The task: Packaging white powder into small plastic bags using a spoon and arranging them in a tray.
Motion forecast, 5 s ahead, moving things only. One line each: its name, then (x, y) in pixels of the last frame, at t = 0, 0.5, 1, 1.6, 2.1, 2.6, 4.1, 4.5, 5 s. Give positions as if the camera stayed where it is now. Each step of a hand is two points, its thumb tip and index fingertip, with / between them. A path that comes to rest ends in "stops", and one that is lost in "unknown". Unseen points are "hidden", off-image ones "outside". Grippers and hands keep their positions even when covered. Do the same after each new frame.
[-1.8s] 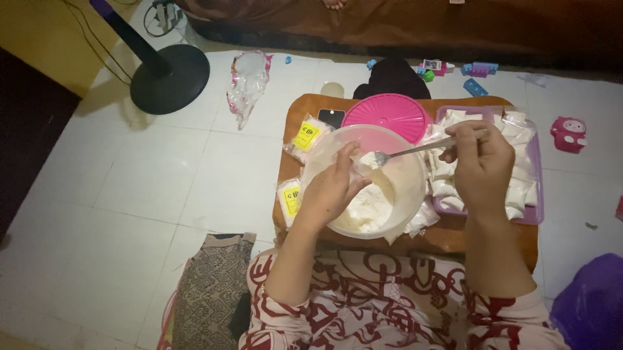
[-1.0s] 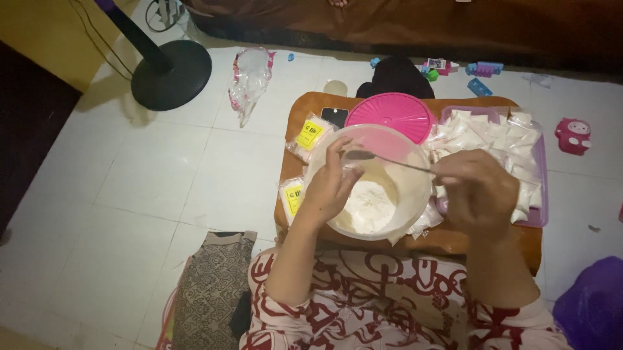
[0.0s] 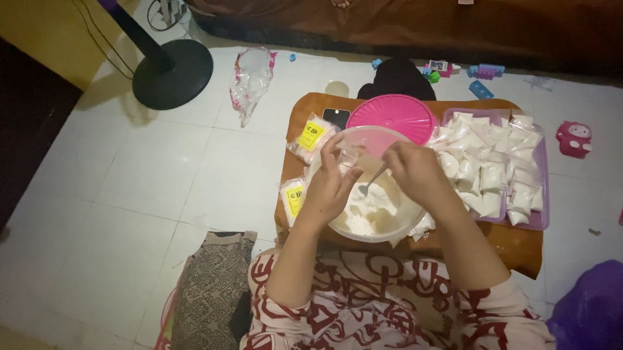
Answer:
metal spoon: (377, 175) (432, 144) (392, 170) (414, 147) (366, 203) (398, 160) (391, 171) (425, 140) (358, 184)
small clear zip bag: (349, 159) (359, 164) (360, 168) (348, 160) (339, 158) (347, 159) (355, 169) (347, 159) (347, 155)
left hand: (360, 162)/(340, 133) (367, 176)/(350, 140) (368, 175)/(357, 142) (350, 161)/(343, 141) (342, 163)/(331, 139) (354, 164)/(338, 138) (367, 179)/(357, 147) (358, 163)/(353, 146) (359, 159)/(346, 134)
right hand: (388, 154)/(388, 159) (481, 125)/(469, 128) (410, 165)/(405, 165) (471, 146)/(456, 155) (364, 190)/(366, 193) (435, 136)/(427, 140) (414, 170)/(409, 166) (484, 131)/(467, 140) (367, 173)/(367, 171)

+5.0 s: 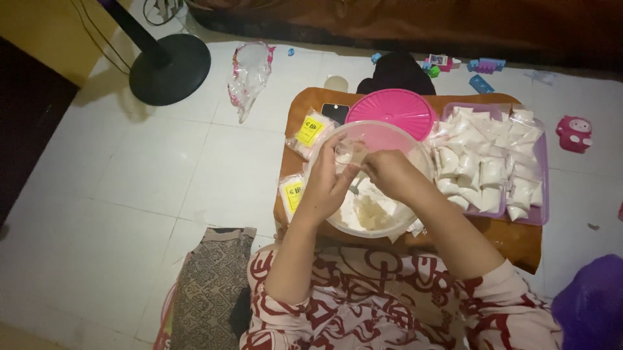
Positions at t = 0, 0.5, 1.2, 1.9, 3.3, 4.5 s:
metal spoon: (358, 183) (393, 156) (420, 138) (385, 174) (376, 166) (401, 157)
small clear zip bag: (347, 154) (349, 159) (357, 165) (356, 169) (351, 164) (356, 166)
left hand: (359, 158)/(346, 132) (367, 166)/(357, 152) (372, 178)/(359, 148) (378, 183)/(361, 155) (378, 176)/(358, 156) (376, 175)/(357, 162)
right hand: (367, 171)/(367, 170) (419, 136)/(416, 138) (487, 110)/(474, 112) (403, 173)/(396, 170) (382, 158)/(384, 154) (426, 148)/(425, 146)

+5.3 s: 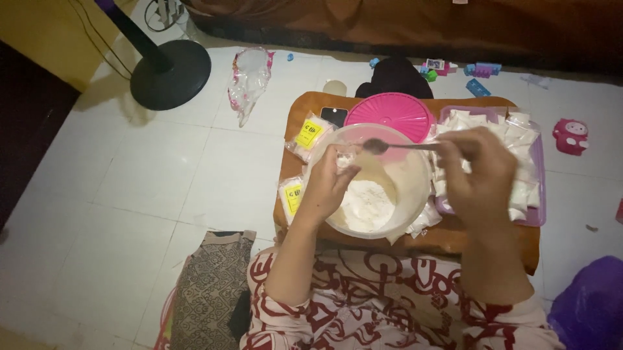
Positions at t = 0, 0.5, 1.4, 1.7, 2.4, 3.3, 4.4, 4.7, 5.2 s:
metal spoon: (415, 146) (356, 206) (428, 139) (389, 159) (414, 153) (393, 157) (382, 177) (401, 170) (369, 185)
left hand: (360, 163)/(353, 153) (368, 162)/(351, 153) (369, 175)/(359, 147) (375, 175)/(357, 158) (367, 166)/(351, 162) (362, 180)/(351, 156) (362, 175)/(359, 155) (369, 170)/(357, 162) (365, 168)/(353, 159)
right hand: (444, 139)/(441, 142) (356, 194)/(359, 197) (474, 119)/(468, 119) (413, 148)/(411, 145) (453, 150)/(447, 154) (416, 136)/(411, 142) (402, 193)/(401, 184) (437, 187)/(431, 189) (382, 174)/(380, 174)

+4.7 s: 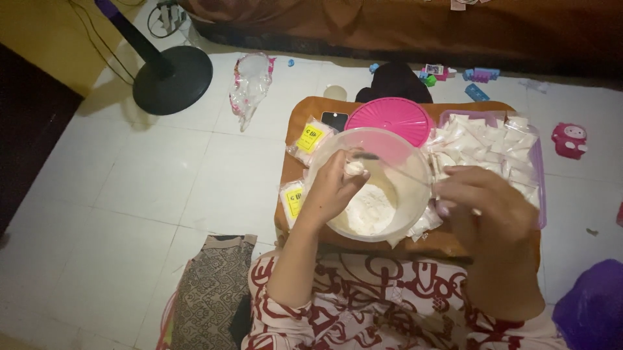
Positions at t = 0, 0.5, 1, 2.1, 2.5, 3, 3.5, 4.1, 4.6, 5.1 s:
metal spoon: (404, 172) (371, 188) (375, 204) stops
small clear zip bag: (355, 168) (355, 165) (352, 162) (368, 170) (364, 175) (361, 179) (361, 181) (369, 180) (369, 184) (367, 179)
left hand: (371, 172)/(360, 164) (368, 170)/(355, 162) (365, 170)/(351, 161) (361, 169)/(360, 158) (360, 166)/(360, 167) (353, 163)/(352, 169) (355, 162)/(357, 169) (362, 174)/(361, 161) (367, 177)/(365, 162) (361, 174)/(353, 167)
right hand: (440, 189)/(435, 191) (385, 176)/(382, 176) (383, 195)/(384, 195) (381, 167)/(380, 165) (376, 172)/(376, 174) (375, 168)/(377, 167) (374, 176)/(374, 170) (378, 173)/(379, 170) (380, 177)/(380, 171) (377, 177)/(380, 176)

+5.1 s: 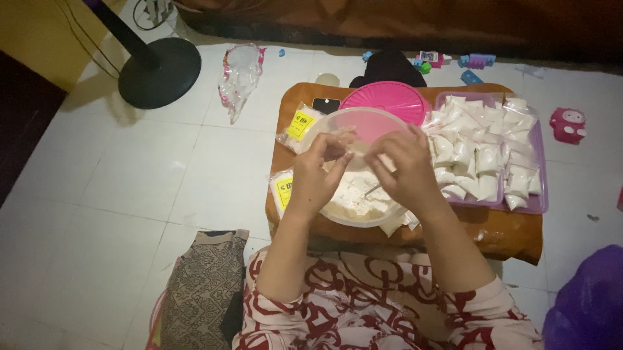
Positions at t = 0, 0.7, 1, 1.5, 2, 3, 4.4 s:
small clear zip bag: (357, 160) (358, 164) (358, 168) (359, 171) (364, 175) (363, 159) (509, 168)
left hand: (351, 154)/(343, 147) (351, 155)/(338, 148) (353, 156)/(339, 149) (356, 162)/(345, 147) (354, 165)/(343, 154) (351, 155)/(331, 151) (348, 148)/(333, 140)
right hand: (368, 159)/(371, 158) (369, 155)/(370, 156) (365, 159)/(367, 159) (364, 162)/(366, 162) (369, 157)/(373, 154) (373, 152)/(376, 153) (506, 163)/(516, 163)

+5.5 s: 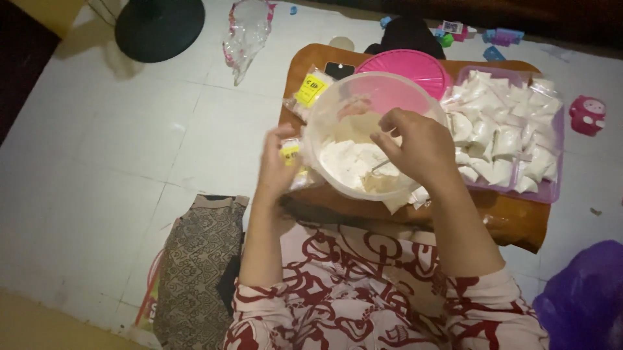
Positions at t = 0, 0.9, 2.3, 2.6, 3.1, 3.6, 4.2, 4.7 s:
pack of zip bags with yellow label: (292, 156) (297, 168) (284, 173) (286, 170) (295, 158) stops
small clear zip bag: hidden hidden (309, 187) (328, 173) (399, 143) (385, 153) (374, 127) (368, 127)
left hand: (302, 157)/(292, 131) (282, 173)/(286, 177) (315, 201)/(294, 186) (311, 195)/(297, 188) (305, 159)/(282, 142) (310, 161)/(301, 129) (355, 118)/(338, 92) (354, 121)/(340, 102)
right hand: (379, 139)/(386, 128) (384, 120)/(391, 115) (319, 176)/(313, 176) (348, 143)/(342, 150) (421, 119)/(414, 128) (394, 129)/(390, 134) (389, 138)/(396, 103) (390, 133)/(397, 100)

